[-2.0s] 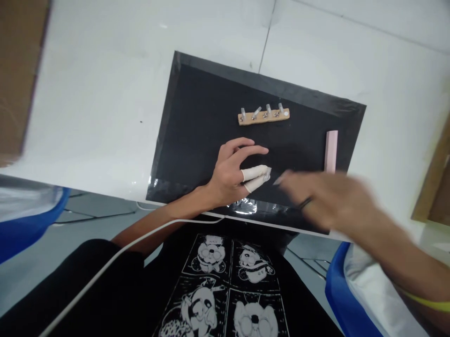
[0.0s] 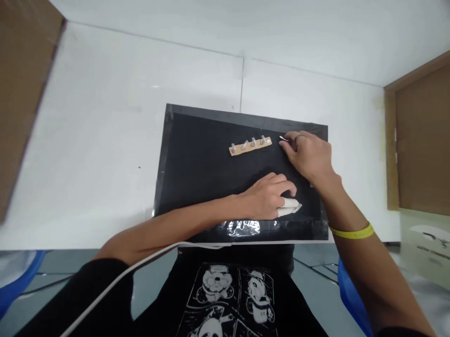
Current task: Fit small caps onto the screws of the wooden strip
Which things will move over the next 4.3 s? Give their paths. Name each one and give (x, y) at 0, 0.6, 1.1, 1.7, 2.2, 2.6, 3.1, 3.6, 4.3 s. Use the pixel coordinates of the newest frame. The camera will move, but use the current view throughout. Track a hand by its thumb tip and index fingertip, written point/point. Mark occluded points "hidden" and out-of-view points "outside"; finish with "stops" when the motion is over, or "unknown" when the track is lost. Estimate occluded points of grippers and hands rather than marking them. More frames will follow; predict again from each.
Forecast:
pink buffer block: (311, 168) (310, 167) (354, 146) (323, 137) (325, 138) (327, 142) (329, 144) (321, 146) (332, 156)
metal holder with clear nail-shaped cap: (298, 207) (296, 190) (295, 182) (297, 178) (296, 179) (295, 176) (292, 175) stops
left hand: (293, 208)/(292, 208) (294, 190)/(292, 189) (295, 182)/(294, 182) (296, 180)/(297, 178) (295, 181)/(296, 179) (295, 180)/(295, 177) (291, 177)/(292, 176) stops
right hand: (286, 141)/(287, 140) (320, 172)/(300, 166) (337, 149)/(338, 139) (339, 141)/(320, 135) (327, 144)/(315, 132) (333, 142)/(311, 143) (336, 143)/(308, 147) (323, 152)/(302, 145) (315, 160)/(317, 148)

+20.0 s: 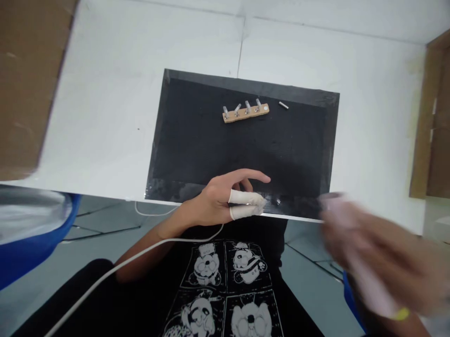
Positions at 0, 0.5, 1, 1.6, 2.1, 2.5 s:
pink buffer block: hidden (323, 169) (316, 173) (310, 177) (309, 178) (370, 213)
metal holder with clear nail-shaped cap: (262, 204) (287, 225) (278, 180) (270, 107) (267, 72) (272, 50)
left hand: (257, 209)/(263, 209) (281, 229)/(285, 227) (274, 183)/(280, 182) (267, 106)/(264, 105) (273, 85)/(266, 82) (326, 99)/(352, 75)

